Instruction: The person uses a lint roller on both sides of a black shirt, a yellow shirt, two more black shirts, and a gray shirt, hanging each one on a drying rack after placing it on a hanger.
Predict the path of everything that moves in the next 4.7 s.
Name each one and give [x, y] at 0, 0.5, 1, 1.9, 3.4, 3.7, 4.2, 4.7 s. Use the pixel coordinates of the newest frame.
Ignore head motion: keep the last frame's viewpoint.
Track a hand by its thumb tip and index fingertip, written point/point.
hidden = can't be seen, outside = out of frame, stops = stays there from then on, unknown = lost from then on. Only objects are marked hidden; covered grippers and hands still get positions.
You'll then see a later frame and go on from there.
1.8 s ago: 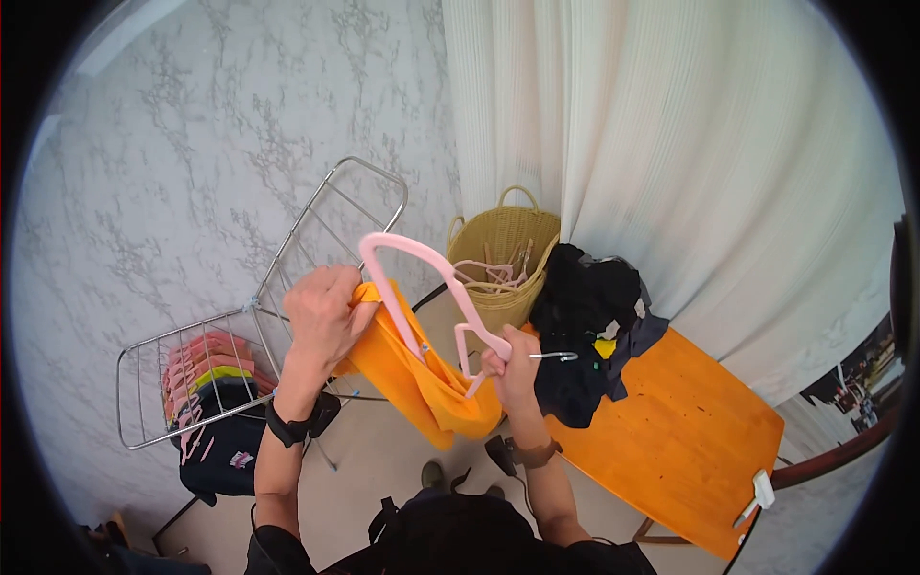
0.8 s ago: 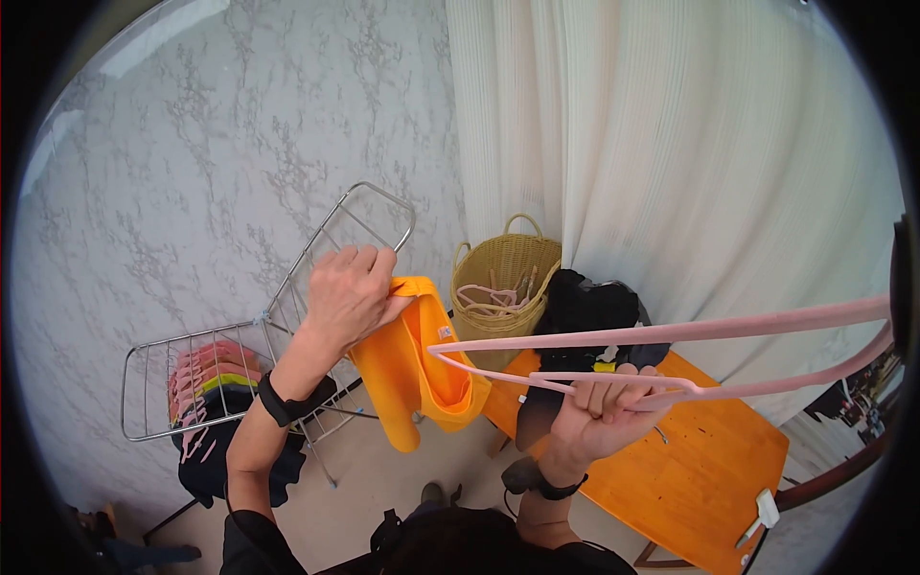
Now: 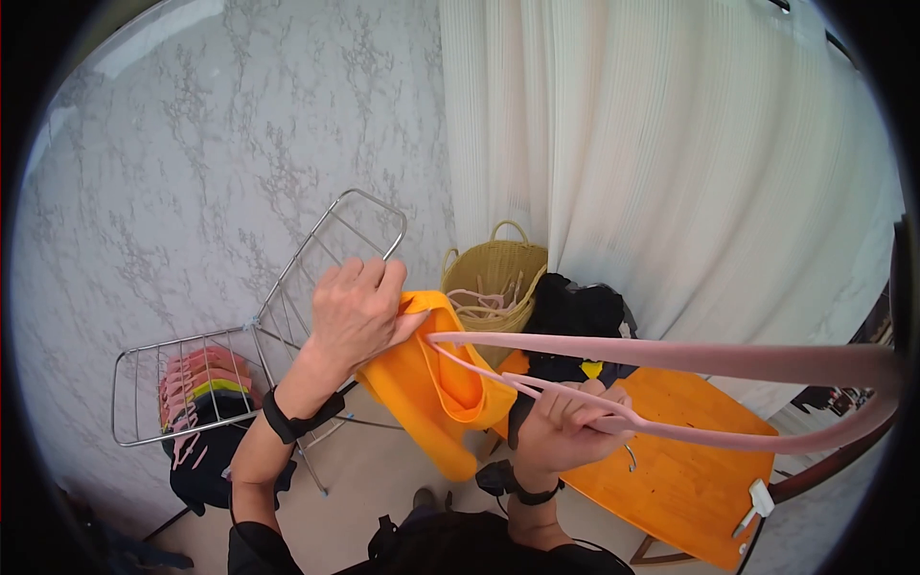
yellow T-shirt: [431, 385] [392, 374] [419, 394] [408, 415] [395, 419] [409, 431] [428, 445] [418, 465]
pink hanger: [647, 385] [438, 345] [469, 357] [440, 367] [448, 373] [434, 385] [440, 414] [428, 433]
left hand: [422, 307]/[387, 293] [350, 264]/[314, 266] [374, 316]/[336, 302] [365, 318]/[343, 340] [292, 349]/[290, 362] [312, 361]/[316, 356] [371, 416]/[373, 431] [363, 441]/[376, 447]
right hand: [619, 399]/[578, 416] [508, 359]/[490, 382] [515, 350]/[514, 375] [461, 344]/[467, 372] [469, 349]/[472, 377] [456, 358]/[464, 383] [457, 382]/[476, 404] [442, 400]/[462, 419]

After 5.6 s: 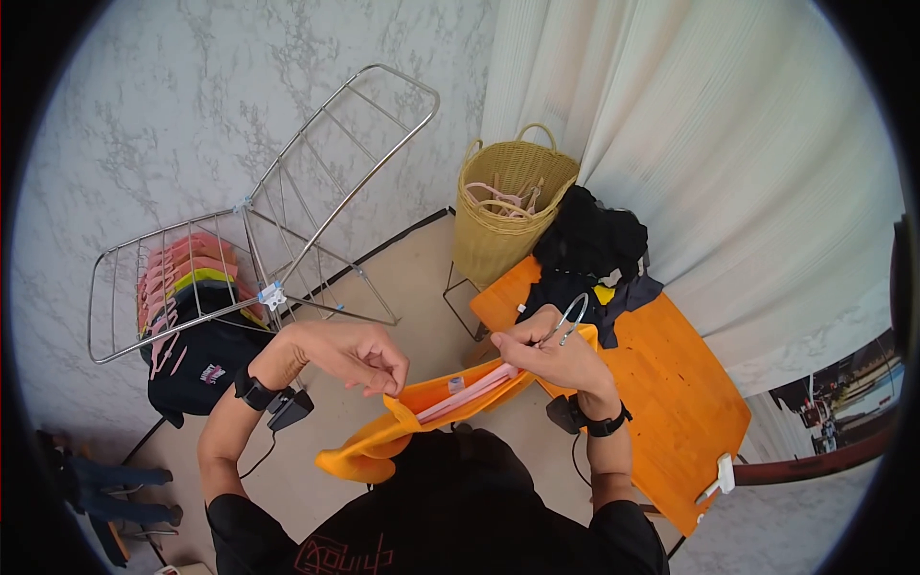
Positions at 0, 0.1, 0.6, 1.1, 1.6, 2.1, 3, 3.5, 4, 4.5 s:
yellow T-shirt: [453, 402] [453, 403] [465, 392] [491, 373] [450, 359] [447, 356] [444, 350] [427, 361] [431, 367] [432, 385]
pink hanger: [474, 388] [474, 390] [479, 371] [497, 340] [467, 304] [455, 292] [418, 279] [418, 292] [424, 310] [420, 331]
left hand: [393, 395]/[396, 400] [396, 404]/[395, 410] [423, 399]/[403, 386] [417, 368]/[404, 340] [352, 342]/[324, 348] [334, 325]/[307, 336] [291, 326]/[265, 343] [284, 337]/[258, 357] [281, 340]/[276, 362] [264, 359]/[270, 368]
right hand: [496, 343]/[524, 359] [496, 342]/[525, 358] [489, 329]/[512, 352] [509, 305]/[527, 338] [544, 300]/[539, 300] [547, 300]/[543, 296] [571, 296]/[570, 302] [559, 289]/[557, 260] [546, 313]/[560, 316] [539, 325]/[556, 327]

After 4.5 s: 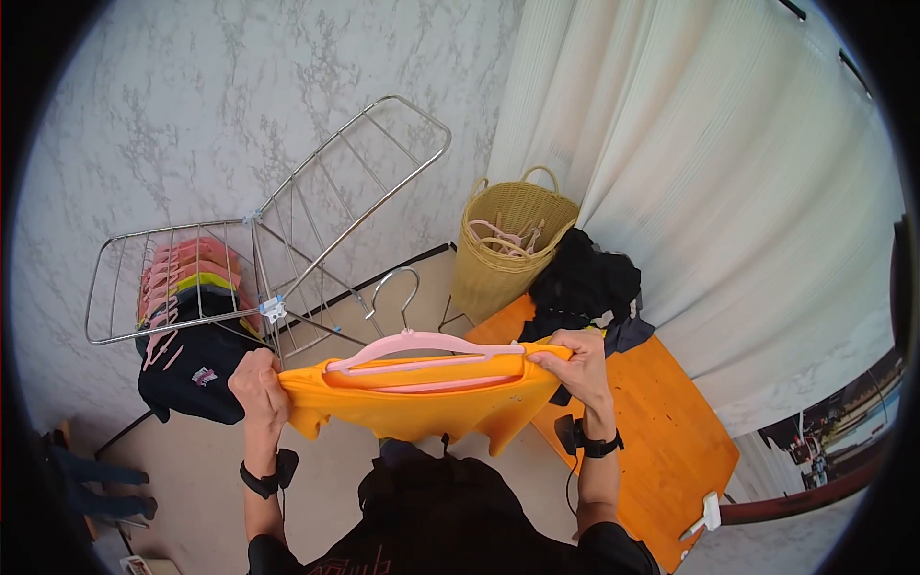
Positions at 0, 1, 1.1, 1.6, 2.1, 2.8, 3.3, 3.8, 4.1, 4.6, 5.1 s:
yellow T-shirt: [424, 402] [429, 417] [414, 423] [327, 417] [198, 405] [157, 380] [161, 379] [160, 368] [155, 363] stops
pink hanger: [417, 352] [429, 383] [421, 388] [312, 374] [177, 379] [142, 369] [147, 368] [144, 352] [142, 349] [147, 351] [143, 342]
left hand: [268, 362]/[271, 373] [350, 402]/[318, 400] [348, 411]/[315, 408] [282, 407]/[256, 410] [175, 407]/[167, 412] [141, 399]/[139, 410] [146, 396]/[145, 407] [146, 372]/[144, 382] [144, 371]/[142, 380] [147, 370]/[144, 378] [137, 348]/[136, 348]
right hand: [527, 354]/[543, 358] [480, 351]/[450, 319] [481, 365]/[451, 335] [357, 357]/[360, 357] [176, 348]/[183, 344] [166, 336]/[171, 334] [142, 321]/[145, 321] [144, 318]/[145, 316] [144, 315]/[146, 314] [141, 320]/[138, 312] [144, 308]/[144, 302]

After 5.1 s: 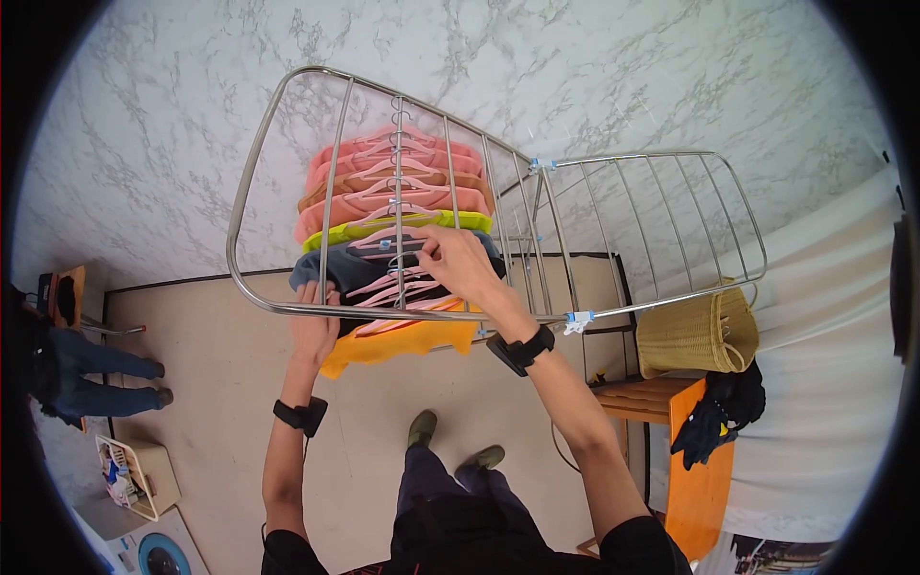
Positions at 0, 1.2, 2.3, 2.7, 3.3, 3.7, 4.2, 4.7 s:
yellow T-shirt: [402, 339] [395, 336] [412, 315] stops
pink hanger: [398, 319] [381, 311] [374, 298] [374, 298] hidden hidden hidden hidden
black T-shirt with cartoon print: [701, 436] [701, 436] [701, 436] [701, 436] [701, 436] [703, 439] [726, 504] [758, 520]
left hand: [340, 299]/[333, 294] [355, 300]/[351, 298] [338, 316]/[323, 298] [341, 371]/[310, 356] [601, 427]/[604, 409] [691, 444]/[702, 432] [735, 504]/[737, 501] [755, 496]/[755, 496]
right hand: [420, 256]/[419, 243] [413, 292]/[413, 285] [546, 324]/[543, 320] outside [556, 544]/[550, 547] [622, 549]/[617, 548] [711, 531]/[703, 526] [759, 541]/[758, 540]

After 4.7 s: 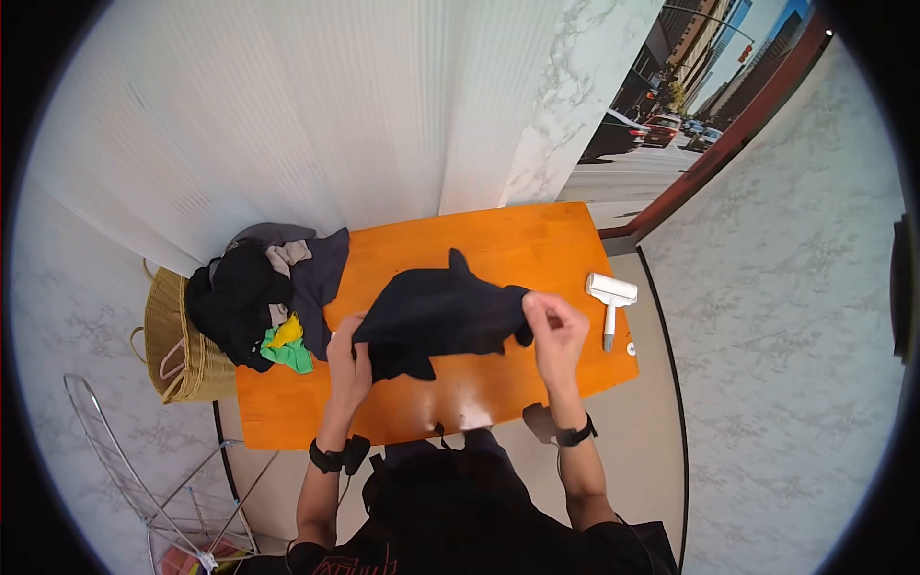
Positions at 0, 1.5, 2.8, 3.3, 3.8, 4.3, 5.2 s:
black T-shirt with cartoon print: [438, 316] [449, 310] [467, 333] [489, 331] [484, 327] [454, 342] [456, 354]
left hand: [359, 337]/[368, 320] [329, 285]/[333, 292] [374, 403]/[379, 424] [455, 392]/[433, 387] [448, 398]/[435, 399] [389, 417]/[377, 424] [393, 420]/[393, 420]
right hand: [522, 306]/[518, 305] [527, 266]/[533, 265] [402, 265]/[405, 249] [430, 309]/[434, 297] [399, 299]/[405, 294] [382, 327]/[377, 302] [367, 296]/[355, 292]

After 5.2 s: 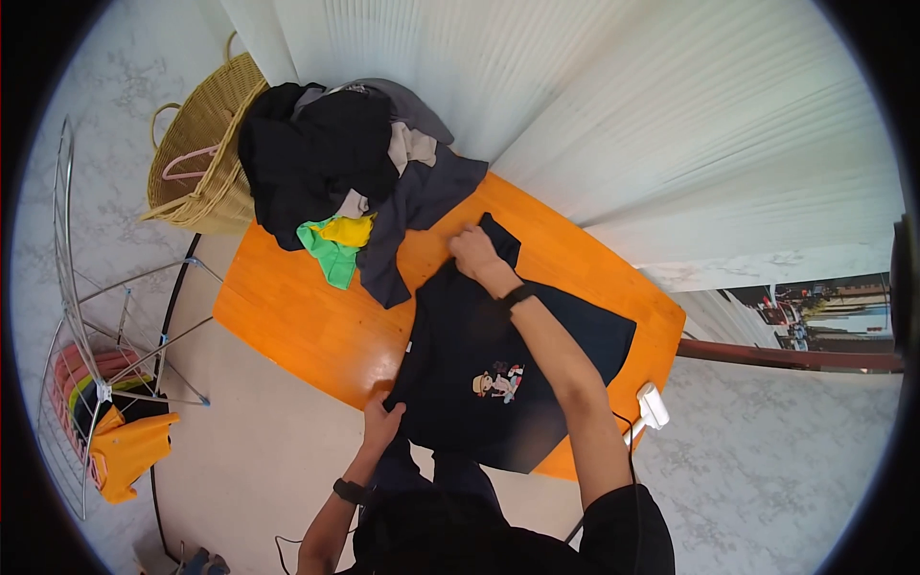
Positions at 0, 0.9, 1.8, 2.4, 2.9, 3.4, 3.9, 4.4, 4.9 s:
black T-shirt with cartoon print: [496, 367] [685, 375] [509, 340] stops
white lint roller: [650, 410] [650, 410] [650, 410] [650, 410] [651, 410] [642, 391] [496, 241] [535, 220] [537, 227]
left hand: [402, 404]/[400, 400] outside [395, 348]/[370, 331] [450, 405]/[451, 366] [470, 338]/[469, 301] [455, 299]/[450, 257] [449, 303]/[445, 249] [448, 297]/[444, 247] [450, 295]/[446, 249]
right hand: [464, 255]/[454, 241] [833, 380]/[832, 368] [507, 274]/[520, 250] [565, 372]/[592, 361] [632, 421]/[649, 429] [622, 415]/[625, 418] [474, 263]/[487, 268] [517, 246]/[524, 253] [527, 255]/[534, 261]

